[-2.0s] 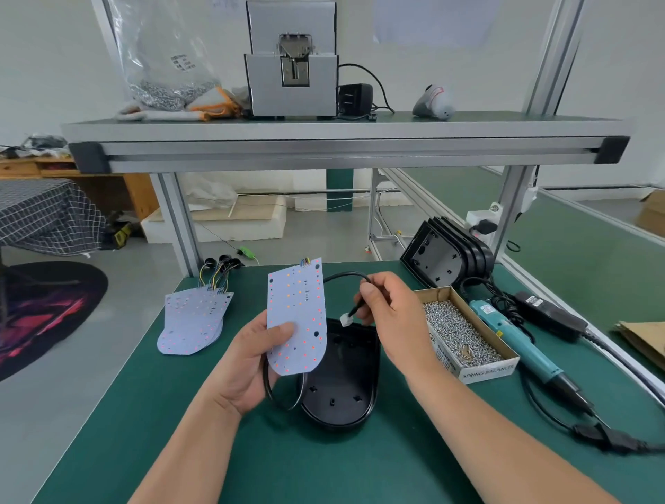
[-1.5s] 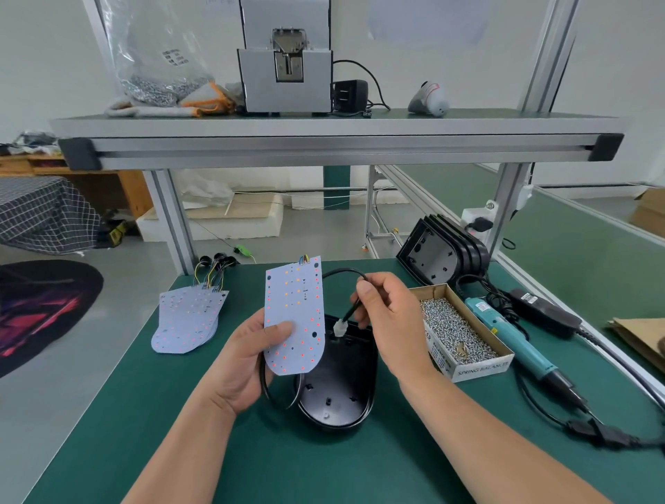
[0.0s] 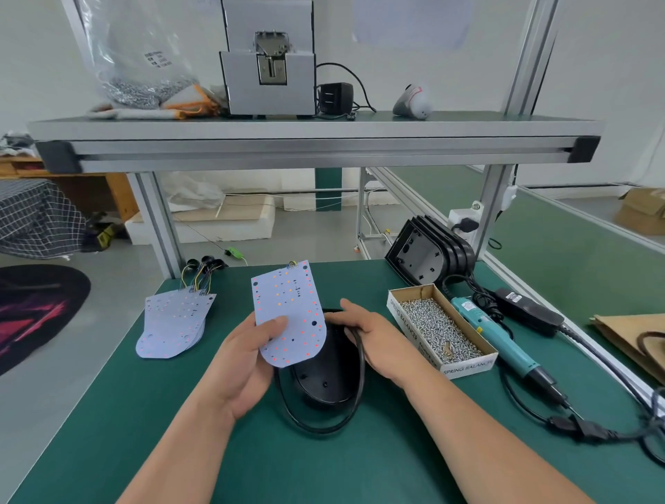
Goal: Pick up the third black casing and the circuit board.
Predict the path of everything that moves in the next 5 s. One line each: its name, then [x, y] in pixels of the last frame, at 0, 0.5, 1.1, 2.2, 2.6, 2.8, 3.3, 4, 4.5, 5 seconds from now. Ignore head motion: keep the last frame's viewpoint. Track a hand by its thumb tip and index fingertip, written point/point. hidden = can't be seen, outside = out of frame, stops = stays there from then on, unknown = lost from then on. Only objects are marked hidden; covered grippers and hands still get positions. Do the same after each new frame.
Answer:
white LED circuit board with cable: [289, 314] [298, 317] [326, 308] [337, 306] [346, 303] [351, 298] [345, 300] [359, 291] [359, 292] [354, 300]
black plastic casing: [328, 369] [334, 374] [324, 370] [339, 370] [349, 364] [354, 359] [348, 362] [355, 345] [355, 346] [360, 354]
left hand: [283, 321]/[293, 302] [295, 326]/[306, 306] [288, 316]/[300, 312] [287, 344]/[290, 356] [290, 359]/[290, 366] [317, 349]/[313, 370] [315, 362]/[292, 373] [295, 325]/[298, 337] [271, 321]/[265, 328] [263, 317]/[258, 319]
right hand: [332, 328]/[320, 315] [349, 298]/[329, 320] [347, 308]/[336, 311] [354, 307]/[341, 315] [362, 308]/[349, 315] [365, 307]/[350, 313] [366, 306]/[375, 319] [372, 305]/[354, 310] [373, 306]/[360, 311] [372, 305]/[362, 310]

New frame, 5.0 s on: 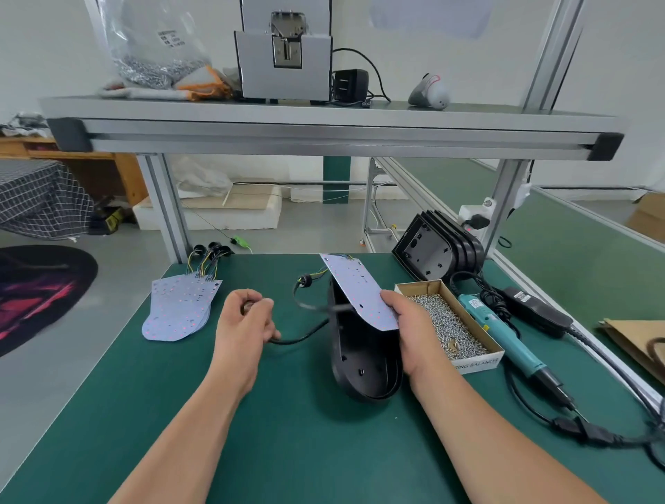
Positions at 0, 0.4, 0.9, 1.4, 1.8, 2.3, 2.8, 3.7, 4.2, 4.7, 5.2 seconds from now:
white LED circuit board with cable: [361, 292] [354, 292] [397, 271] [380, 283] [370, 290] [345, 304] [341, 306] [354, 317] [356, 319] stops
black plastic casing: [365, 345] [357, 351] [373, 321] [366, 329] [362, 339] [344, 361] [335, 362] [305, 329] [284, 328] [282, 331] [286, 335]
left hand: [269, 304]/[263, 306] [326, 338]/[336, 317] [284, 320]/[286, 332] [250, 297]/[261, 295] [283, 307]/[286, 317] [321, 336]/[331, 342] [314, 330]/[329, 326] [273, 313]/[289, 299] [264, 306]/[275, 292] [262, 319]/[278, 296] [266, 318]/[279, 297]
right hand: [378, 298]/[368, 302] [371, 295]/[360, 297] [397, 288]/[384, 287] [386, 294]/[377, 297] [380, 296]/[368, 301] [359, 303]/[367, 314] [358, 301]/[359, 311] [362, 286]/[362, 272] [288, 300]/[289, 285] [260, 294]/[262, 282] [274, 297]/[268, 287]

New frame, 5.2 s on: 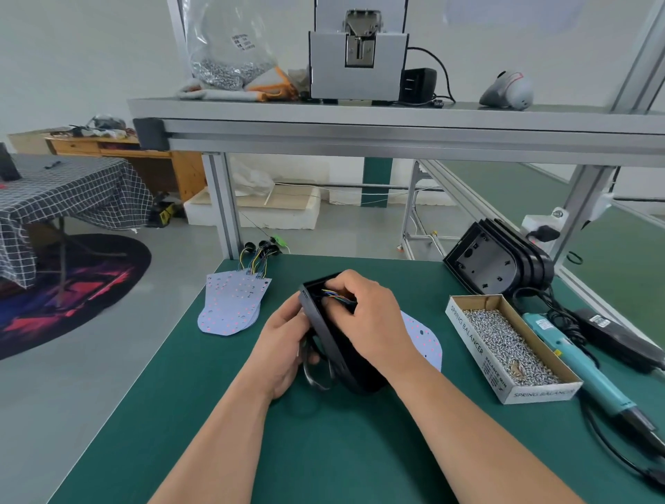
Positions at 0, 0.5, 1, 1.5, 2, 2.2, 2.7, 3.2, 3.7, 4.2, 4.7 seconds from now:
white LED circuit board with cable: [419, 339] [419, 339] [419, 339] [419, 339] [419, 339] [419, 339] [419, 339] [419, 339] [405, 336] [392, 340] [368, 343]
black plastic casing: [339, 341] [351, 343] [349, 346] [353, 351] [352, 349] [352, 350] [355, 352] [361, 357] [356, 352] [348, 353] [357, 350]
left hand: [319, 321]/[332, 300] [326, 317]/[336, 301] [324, 318]/[335, 304] [323, 326]/[337, 305] [323, 316]/[333, 301] [323, 316]/[332, 301] [325, 320]/[336, 305] [333, 323]/[343, 308] [327, 327]/[345, 311] [323, 319]/[345, 310] [333, 320]/[348, 308]
right hand: [329, 301]/[324, 290] [334, 300]/[342, 306] [335, 296]/[336, 296] [337, 305]/[346, 314] [333, 299]/[339, 298] [330, 298]/[340, 304] [334, 309]/[324, 308] [339, 312]/[330, 309] [389, 293]/[385, 276] [392, 314]/[399, 320] [374, 313]/[371, 321]

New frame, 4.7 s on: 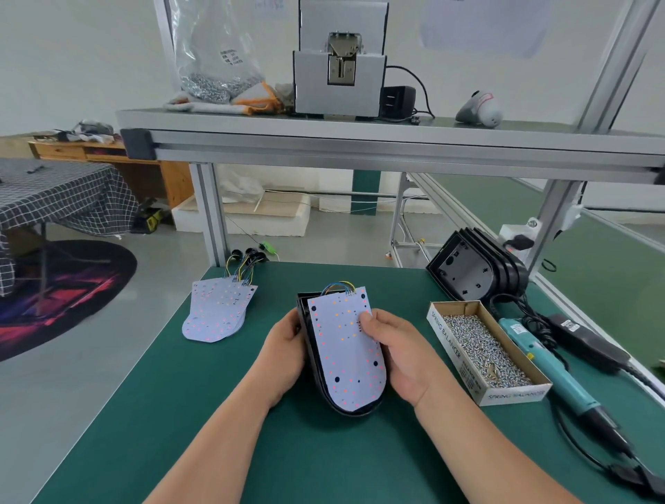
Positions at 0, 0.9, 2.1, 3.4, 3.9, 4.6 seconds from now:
white LED circuit board with cable: [347, 348] [390, 327] [387, 373] [383, 364] [392, 376] [400, 403]
black plastic casing: [339, 355] [392, 333] [405, 373] [393, 364] [403, 377] [403, 400]
left hand: [316, 326]/[331, 315] [336, 336]/[339, 338] [366, 350]/[362, 347] [363, 344]/[363, 340] [334, 308]/[358, 346] [353, 360]/[353, 345]
right hand: [355, 319]/[353, 327] [404, 305]/[402, 311] [432, 295]/[392, 310] [391, 322]/[394, 314] [392, 330]/[395, 320] [388, 353]/[392, 342]

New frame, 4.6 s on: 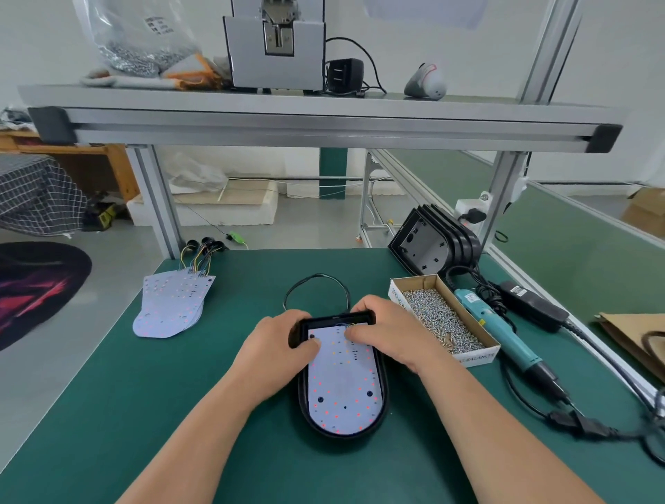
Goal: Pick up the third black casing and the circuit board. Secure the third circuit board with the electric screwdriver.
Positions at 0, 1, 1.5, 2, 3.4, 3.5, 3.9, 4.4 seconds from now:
white LED circuit board with cable: [344, 378] [366, 391] stops
black plastic casing: [342, 375] [372, 385] stops
teal electric screwdriver: [507, 339] [504, 333] [537, 312] [538, 305] [535, 302] [530, 303] [497, 295] [482, 272]
small silver screw: hidden hidden hidden hidden hidden hidden [363, 323] [371, 339]
left hand: [314, 342]/[314, 328] [310, 314]/[304, 297] [337, 307]/[338, 295] [446, 331]/[446, 338] [421, 297]/[431, 303] [405, 296]/[414, 297] [362, 325]/[373, 317] [364, 351]/[367, 340]
right hand: [349, 332]/[352, 321] [500, 356]/[499, 319] [510, 313]/[500, 309] [514, 298]/[492, 289] [512, 294]/[495, 286] [506, 293]/[489, 285] [459, 281]/[453, 272] [456, 241]/[455, 243]

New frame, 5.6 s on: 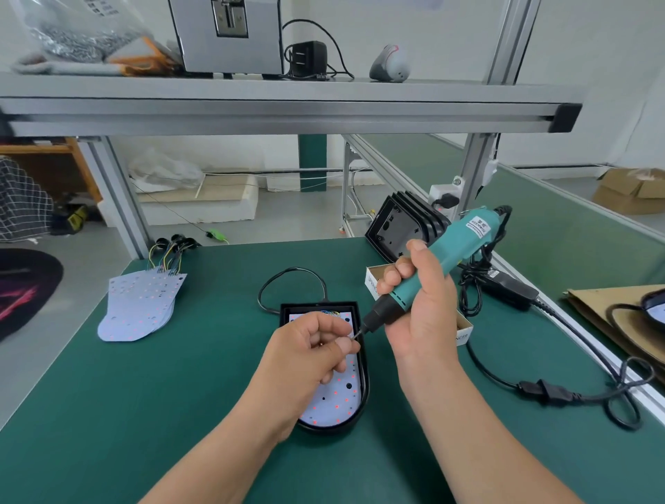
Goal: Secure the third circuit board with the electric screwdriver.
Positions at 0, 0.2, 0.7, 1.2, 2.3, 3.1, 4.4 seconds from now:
teal electric screwdriver: [433, 268] [428, 275] [426, 282] [410, 285] [371, 292] [365, 288] [437, 275]
small silver screw: [352, 340] [354, 343] [350, 347] [343, 365] [322, 398] [323, 395] [345, 344]
left hand: [344, 343]/[346, 333] [349, 346]/[348, 335] [341, 335]/[352, 328] [305, 314]/[282, 302] [309, 346]/[288, 354] [312, 345]/[282, 351] [314, 319]/[318, 319]
right hand: [407, 244]/[410, 253] [407, 250]/[409, 260] [406, 254]/[409, 266] [387, 262]/[389, 268] [332, 298]/[334, 290] [324, 311]/[320, 297] [415, 255]/[414, 252]

